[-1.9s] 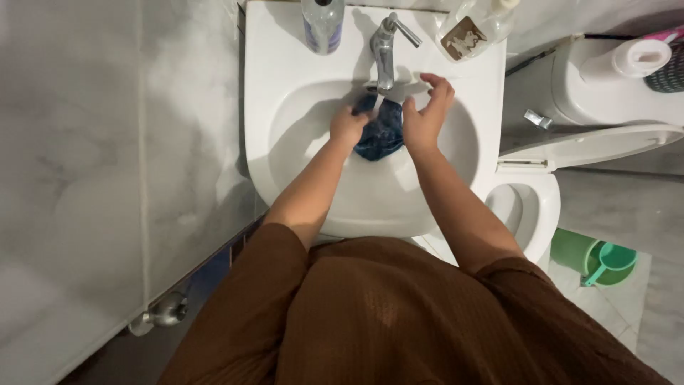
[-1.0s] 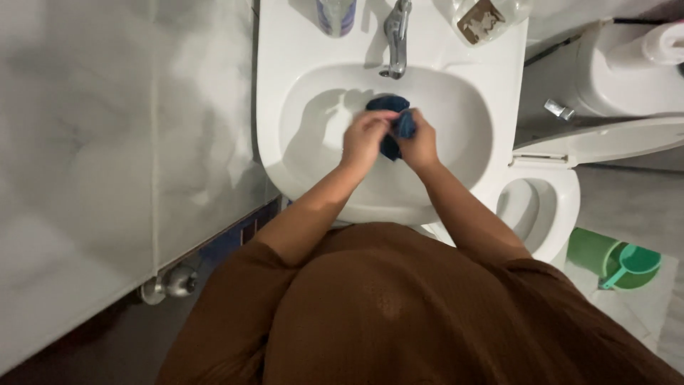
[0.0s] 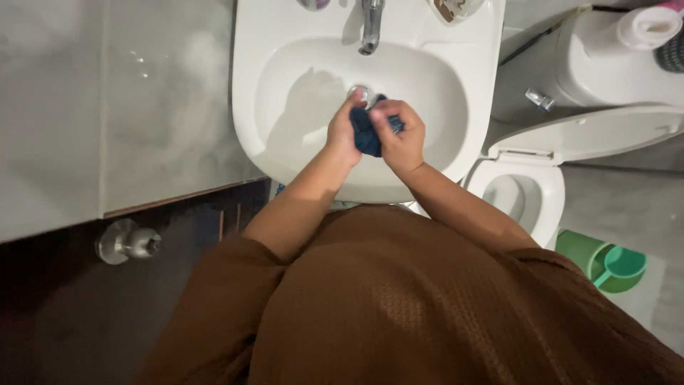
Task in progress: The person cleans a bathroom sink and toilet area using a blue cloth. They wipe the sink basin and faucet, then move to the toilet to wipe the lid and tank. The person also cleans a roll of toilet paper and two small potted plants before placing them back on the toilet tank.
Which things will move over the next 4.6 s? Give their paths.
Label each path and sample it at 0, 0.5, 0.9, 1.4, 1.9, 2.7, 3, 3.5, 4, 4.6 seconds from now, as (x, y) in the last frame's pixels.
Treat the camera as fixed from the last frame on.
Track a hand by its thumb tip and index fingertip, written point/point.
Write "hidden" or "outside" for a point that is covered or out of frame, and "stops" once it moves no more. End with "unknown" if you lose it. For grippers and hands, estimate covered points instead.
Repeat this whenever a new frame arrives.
blue cloth: (371, 128) (391, 111) (390, 124) (389, 118) (398, 119) (376, 113) (365, 131) (384, 90) (345, 116) (320, 141)
left hand: (353, 91)/(361, 104) (394, 121)/(381, 129) (386, 130)/(369, 132) (363, 79)/(378, 86) (403, 101)/(387, 111) (367, 82)/(361, 86) (351, 86)/(361, 97) (296, 75)/(309, 67) (262, 107)/(265, 110) (290, 130)/(303, 106)
right hand: (370, 114)/(375, 115) (399, 88)/(394, 105) (388, 97)/(380, 103) (365, 110)/(370, 102) (415, 85)/(409, 113) (389, 101)/(381, 102) (359, 157)/(367, 94) (472, 39)/(471, 30) (422, 93)/(430, 81) (331, 167)/(337, 166)

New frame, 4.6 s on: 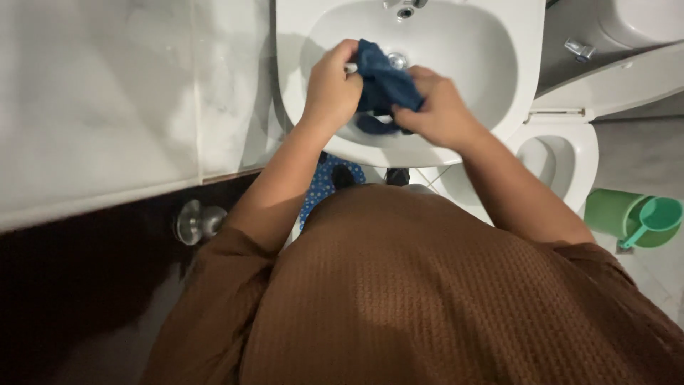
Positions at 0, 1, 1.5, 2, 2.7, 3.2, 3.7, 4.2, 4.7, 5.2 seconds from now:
blue cloth: (383, 88) (428, 88) (377, 90) (379, 101) (392, 93) (426, 63) (441, 27) (403, 100) (380, 79) (400, 93)
left hand: (350, 80)/(364, 52) (338, 78)/(332, 72) (374, 109)/(363, 109) (375, 93)/(373, 84) (368, 95)/(396, 60) (356, 101)/(351, 95) (360, 58)/(358, 46) (350, 74)/(345, 79) (357, 123)/(351, 100) (344, 77)/(344, 77)
right hand: (397, 113)/(401, 112) (528, 62)/(535, 76) (430, 94)/(395, 16) (398, 101)/(375, 74) (421, 84)/(411, 68) (481, 9)/(498, 7) unknown

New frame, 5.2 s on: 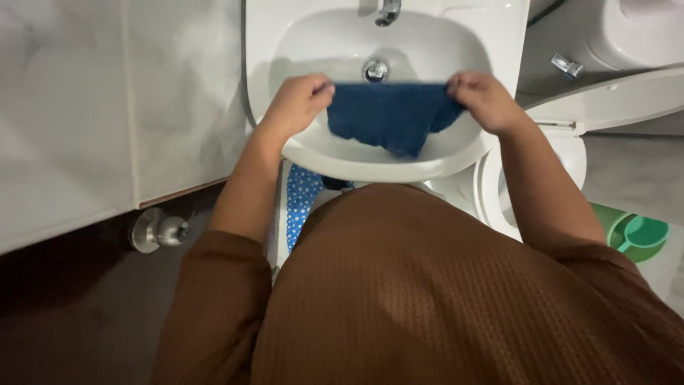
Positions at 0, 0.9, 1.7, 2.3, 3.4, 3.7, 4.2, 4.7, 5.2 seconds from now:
blue cloth: (390, 115) (394, 151) (299, 53) (403, 150) (440, 140) (411, 121) (418, 127) (369, 134) (397, 114)
left hand: (334, 97)/(334, 96) (381, 169)/(385, 145) (289, 123)/(289, 103) (314, 126)/(317, 118) (362, 140)/(357, 139) (369, 135)/(366, 130) (371, 149)/(373, 143) (339, 184)/(341, 158) (342, 168)/(345, 142)
right hand: (449, 97)/(445, 97) (413, 165)/(410, 152) (276, 33)/(323, 29) (399, 168)/(403, 145) (424, 167)/(427, 152) (387, 150)/(388, 141) (387, 142)/(393, 137) (361, 148)/(360, 132) (380, 140)/(381, 126)

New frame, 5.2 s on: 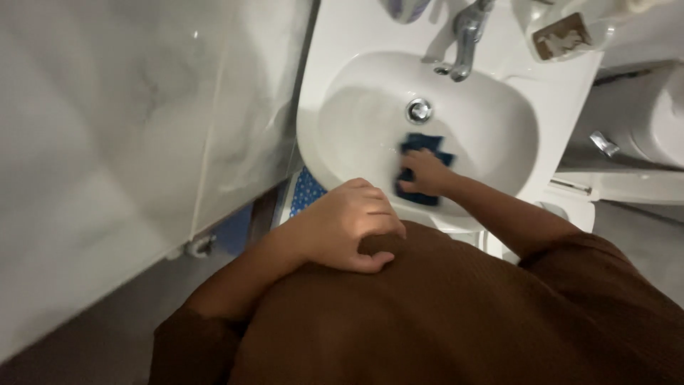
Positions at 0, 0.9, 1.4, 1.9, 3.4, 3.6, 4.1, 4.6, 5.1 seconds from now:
blue cloth: (423, 166) (470, 153) (349, 133) (371, 36) (513, 169) (544, 142) (518, 161) (531, 126) (374, 185)
left hand: (394, 261)/(400, 233) (418, 282)/(413, 262) (411, 287)/(408, 267) (364, 287)/(364, 281) (471, 314)/(480, 280) (483, 293)/(499, 275) (508, 290)/(510, 262) (503, 274)/(495, 249) (385, 222)/(381, 210)
right hand: (402, 187)/(405, 173) (453, 184)/(456, 166) (339, 149)/(346, 134) (310, 36)/(326, 24) (511, 204)/(508, 173) (530, 174)/(546, 146) (505, 191)/(523, 166) (513, 156)/(536, 129) (364, 213)/(357, 183)

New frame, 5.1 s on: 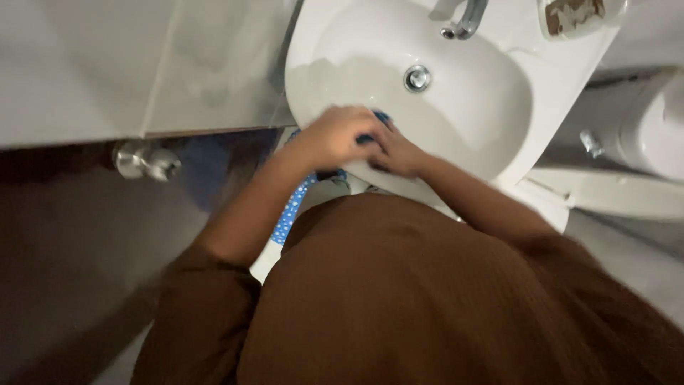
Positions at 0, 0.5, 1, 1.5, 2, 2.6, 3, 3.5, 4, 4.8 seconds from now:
blue cloth: (376, 130) (418, 176) (330, 120) (463, 112) (456, 164) (546, 84) (595, 38) (531, 29) outside (528, 22)
clear soap bottle with cream pump and brown label: (577, 15) hidden hidden hidden hidden outside (577, 26) (405, 124) (410, 119) (411, 125)
left hand: (381, 153)/(379, 142) (329, 119)/(327, 108) (331, 121)/(324, 108) (330, 110)/(329, 109) (341, 102)/(339, 102) (615, 22)/outside (571, 69)/outside (426, 141)/(407, 91) (427, 140)/(410, 87) (422, 139)/(408, 90)
right hand: (362, 157)/(359, 128) (410, 198)/(419, 176) (321, 142)/(317, 132) (446, 138)/(449, 112) (445, 181)/(451, 167) (518, 113)/(553, 80) (550, 71)/(581, 34) (517, 62)/(517, 30) (507, 16)/outside (516, 50)/(520, 15)

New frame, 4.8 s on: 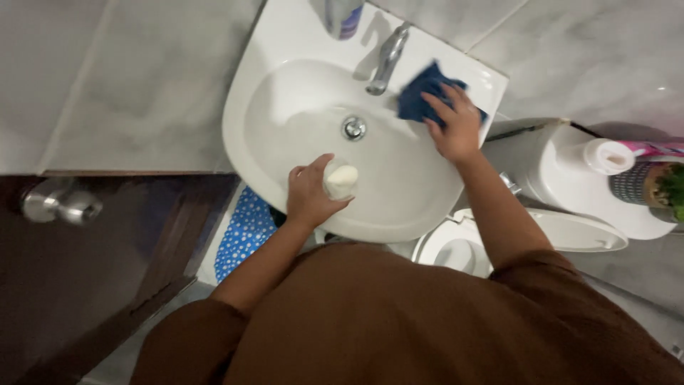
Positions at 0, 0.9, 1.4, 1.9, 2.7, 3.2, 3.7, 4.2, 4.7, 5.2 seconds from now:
blue cloth: (433, 96) (387, 164) (364, 198) (346, 186) (279, 187) (253, 83) (232, 13) (271, 16) (121, 107) (350, 180)
clear soap bottle with cream pump and brown label: (341, 181) (327, 157) (446, 73) stops
clear bottle with black pump and purple label: (344, 17) (344, 17) (344, 17) (344, 17) (234, 119) (211, 127) (225, 138) (224, 136) (183, 66) outside
left hand: (348, 197)/(330, 153) (337, 191)/(311, 131) (454, 101)/(436, 44) (404, 88)/(389, 48) (243, 138)/(215, 91) (211, 137)/(181, 97) (216, 142)/(194, 105) (215, 140)/(193, 100) (198, 71)/(133, 16) outside
right hand: (427, 118)/(425, 91) (305, 208)/(306, 206) (355, 206)/(354, 201) (346, 197)/(347, 198) (266, 190)/(270, 177) (247, 80)/(264, 67) (208, 2)/outside outside (151, 125)/(132, 99) (332, 189)/(333, 170)

